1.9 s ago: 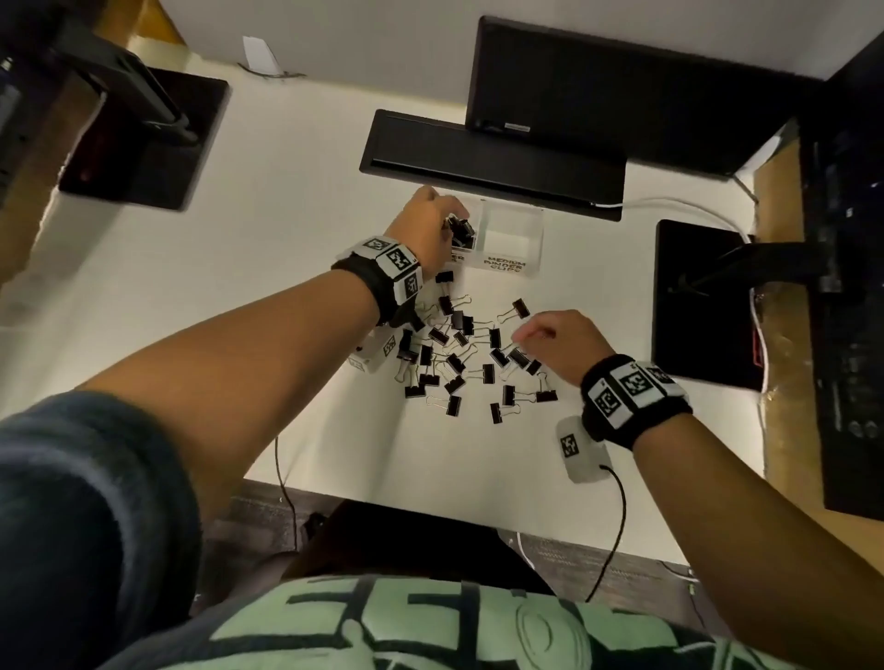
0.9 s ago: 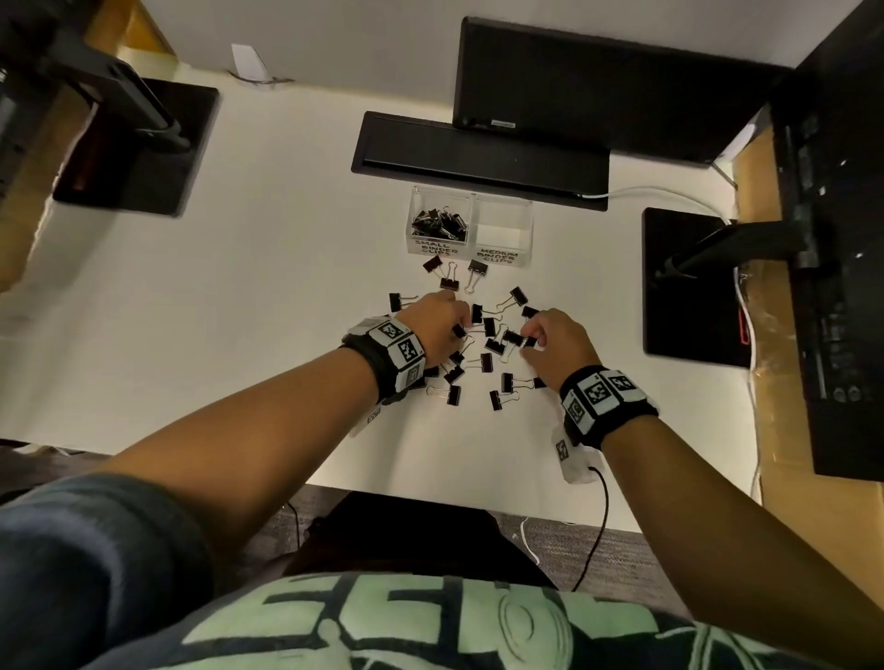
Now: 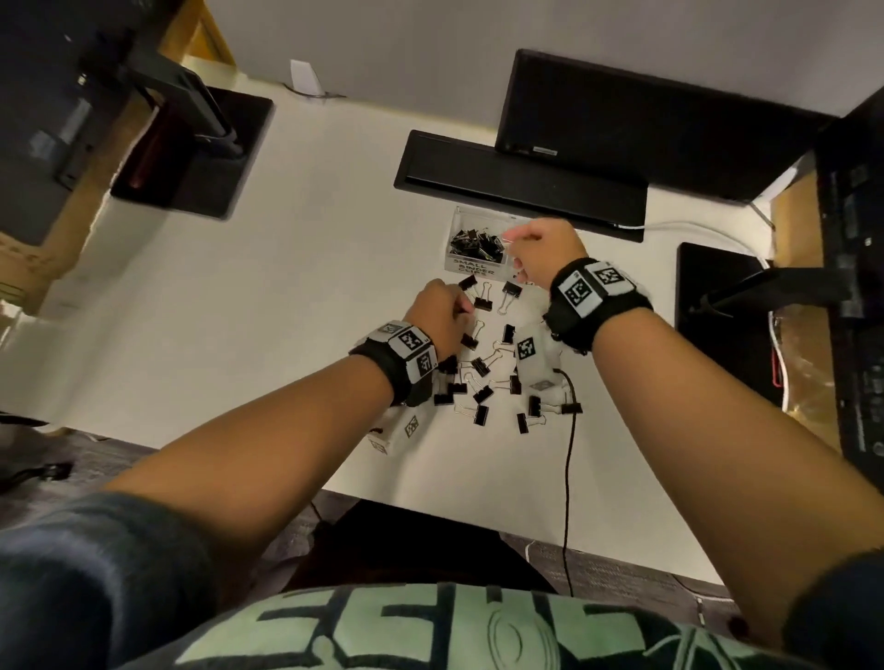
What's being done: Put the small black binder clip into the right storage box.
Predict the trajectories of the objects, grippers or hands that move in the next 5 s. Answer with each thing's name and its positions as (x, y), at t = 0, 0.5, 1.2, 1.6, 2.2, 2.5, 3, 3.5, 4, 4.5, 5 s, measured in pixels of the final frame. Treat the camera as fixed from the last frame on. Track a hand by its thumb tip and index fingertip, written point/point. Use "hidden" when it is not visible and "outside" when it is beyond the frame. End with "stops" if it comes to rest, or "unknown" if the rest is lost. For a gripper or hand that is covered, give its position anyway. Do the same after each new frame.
black binder clip: hidden hidden (563, 340) (563, 340) (563, 340) (563, 340) (563, 340) (563, 340) (542, 350) (558, 321) (562, 237)
black binder clip: (481, 414) (481, 414) (481, 414) (481, 418) (478, 388) (505, 370) (546, 250) (521, 256) hidden hidden hidden
left hand: (460, 311)/(467, 310) (464, 230)/(478, 221) (449, 354)/(455, 349) (450, 400)/(455, 385) (457, 404)/(461, 382) (470, 391)/(474, 365) (477, 383)/(494, 359) (469, 372)/(500, 351) (553, 260)/(561, 251) (528, 263)/(556, 246) (505, 360)/(512, 344)
right hand: (519, 239)/(501, 236) (526, 254)/(507, 252) (516, 397)/(518, 393) (484, 427)/(476, 411) (475, 395)/(472, 373) (497, 375)/(492, 360) (543, 252)/(545, 245) (571, 306)/(563, 296) (535, 359)/(540, 347) (551, 327)/(554, 315) (554, 235)/(550, 223)

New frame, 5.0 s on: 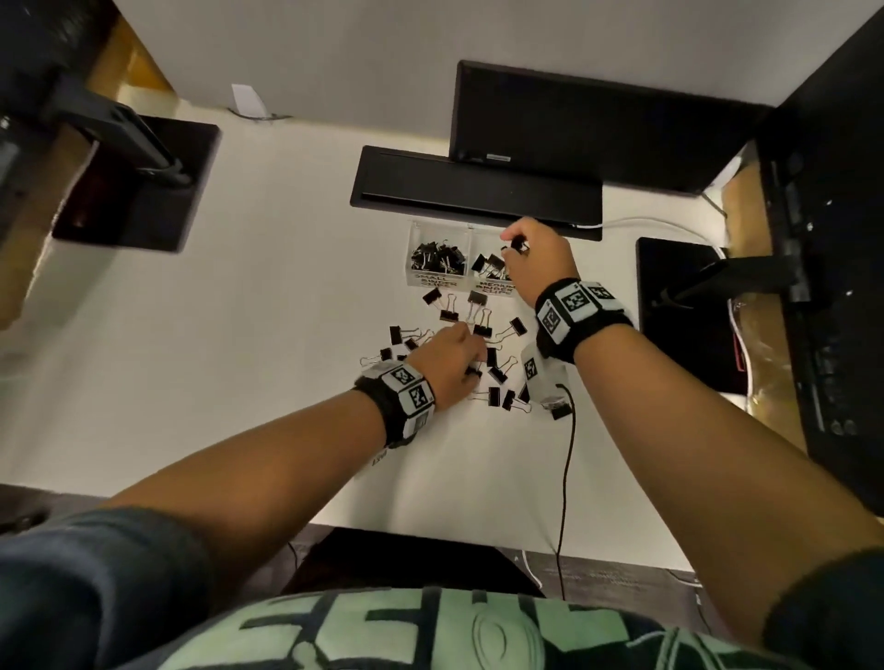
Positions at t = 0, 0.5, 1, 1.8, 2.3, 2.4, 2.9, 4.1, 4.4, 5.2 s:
black binder clip: (518, 326) (518, 326) (518, 326) (518, 326) (518, 326) (518, 326) (518, 326) (521, 327) (512, 242) hidden
black binder clip: (561, 410) (561, 410) (537, 396) (520, 266) hidden hidden hidden hidden hidden hidden
left hand: (475, 372)/(480, 354) (477, 384)/(478, 369) (483, 400)/(497, 373) (474, 394)/(486, 374) (491, 296)/(504, 285) (496, 274)/(510, 261) (508, 293)/(524, 274) (471, 382)/(498, 364) (467, 381)/(492, 360) (460, 361)/(464, 345)
right hand: (510, 244)/(505, 231) (544, 390)/(542, 370) (531, 402)/(528, 375) (512, 269)/(520, 250) (537, 290)/(531, 275) (532, 336)/(524, 329) (509, 408)/(508, 399) (511, 332)/(511, 322) (508, 244)/(506, 235) (490, 343)/(486, 332)

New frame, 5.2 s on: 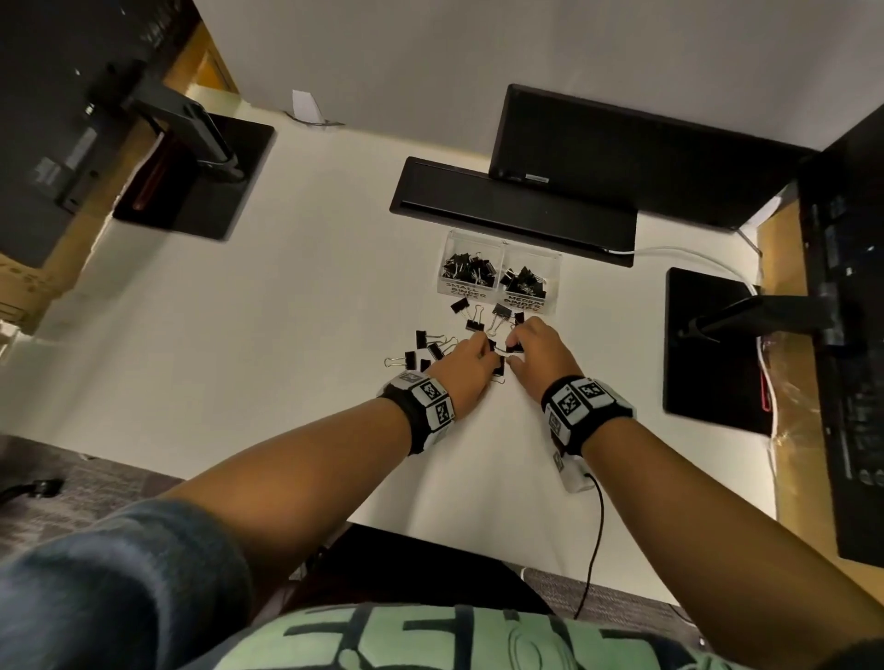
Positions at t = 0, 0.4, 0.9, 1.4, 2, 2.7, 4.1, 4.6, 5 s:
black binder clip: (497, 366) (497, 366) (497, 366) (497, 366) (497, 366) (497, 366) (530, 268) hidden hidden
left hand: (482, 371)/(487, 356) (470, 367)/(472, 347) (448, 369)/(454, 346) (461, 359)/(467, 345) (471, 334)/(477, 323) (526, 278)/(545, 264) (431, 373)/(445, 361) (411, 365)/(412, 339) (415, 366)/(418, 348)
right hand: (513, 356)/(509, 345) (514, 363)/(510, 348) (490, 353)/(483, 339) (504, 308)/(503, 299) (556, 294)/(543, 306) (514, 374)/(510, 353) (527, 269)/(526, 263) (433, 381)/(431, 361) (450, 382)/(450, 378)

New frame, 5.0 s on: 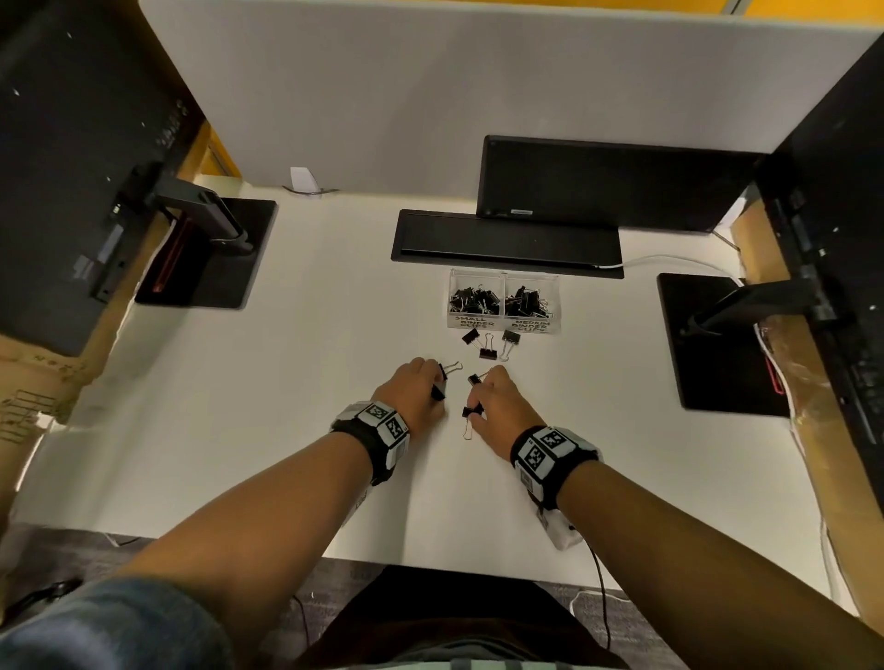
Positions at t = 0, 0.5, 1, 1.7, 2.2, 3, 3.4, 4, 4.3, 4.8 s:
black binder clip: (511, 338) (511, 338) (511, 338) (511, 338) (511, 338) (511, 338) (510, 338) (513, 378) (519, 368) (537, 289)
black binder clip: (474, 380) (474, 380) (474, 380) (474, 380) (474, 380) (488, 386) hidden hidden hidden (482, 397)
black binder clip: (470, 412) (476, 416) (495, 413) (531, 397) (531, 397) (535, 400) hidden hidden hidden hidden
left hand: (438, 400)/(438, 382) (446, 381)/(444, 369) (443, 381)/(446, 369) (525, 287)/(528, 274) (463, 385)/(473, 368) (471, 411)/(482, 392) (474, 398)/(484, 377) (494, 396)/(485, 383) (481, 396)/(482, 390) (473, 399)/(480, 396)
right hand: (475, 410)/(474, 406) (469, 419)/(476, 401) (488, 412)/(487, 401) (558, 318)/(554, 307) (535, 285)/(530, 276) (536, 408)/(526, 382) (533, 368)/(507, 332) (527, 380)/(512, 374) (519, 369)/(517, 368) (533, 286)/(529, 285)

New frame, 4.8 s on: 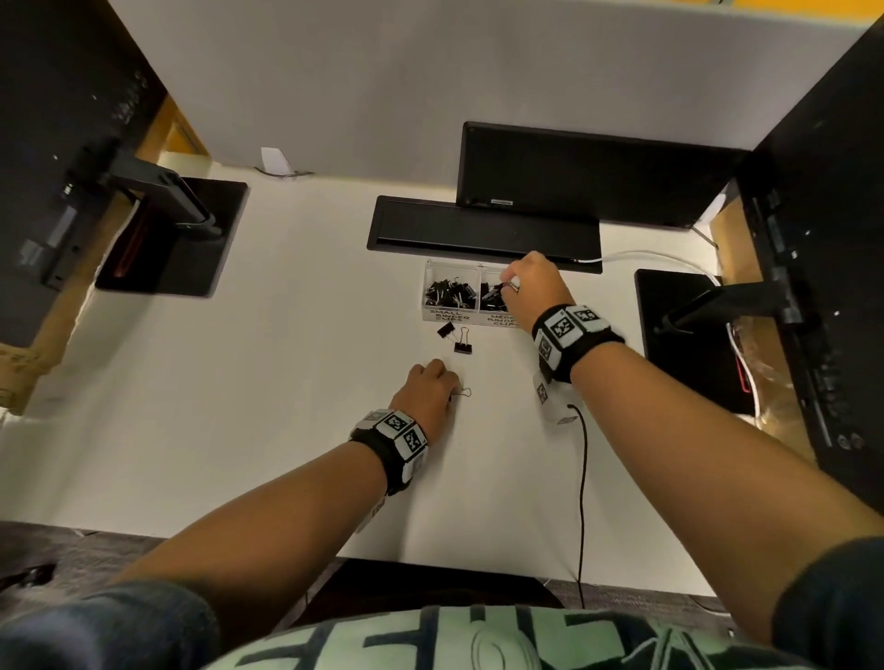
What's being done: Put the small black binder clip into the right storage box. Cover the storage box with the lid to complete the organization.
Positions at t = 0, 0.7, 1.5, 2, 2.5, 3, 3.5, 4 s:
black binder clip: (445, 330) (445, 330) (475, 353) hidden hidden hidden hidden hidden
black binder clip: (463, 347) (489, 358) hidden hidden hidden hidden hidden hidden
black binder clip: (454, 392) (444, 387) (445, 382) (504, 286) hidden hidden hidden hidden
clear plastic box lid: hidden hidden hidden hidden hidden (453, 262) (453, 262) (461, 238)
left hand: (446, 394)/(454, 391) (438, 391)/(457, 378) (436, 386)/(453, 373) (506, 298)/(514, 275) (517, 298)/(514, 287) (420, 257)/(421, 248) (430, 274)/(420, 268) (434, 243)/(433, 237)
right hand: (509, 282)/(505, 280) (483, 364)/(478, 355) (476, 359)/(465, 349) (535, 338)/(538, 324) (525, 283)/(529, 274) (502, 288)/(498, 281) (524, 267)/(515, 262) (551, 250)/(536, 248)

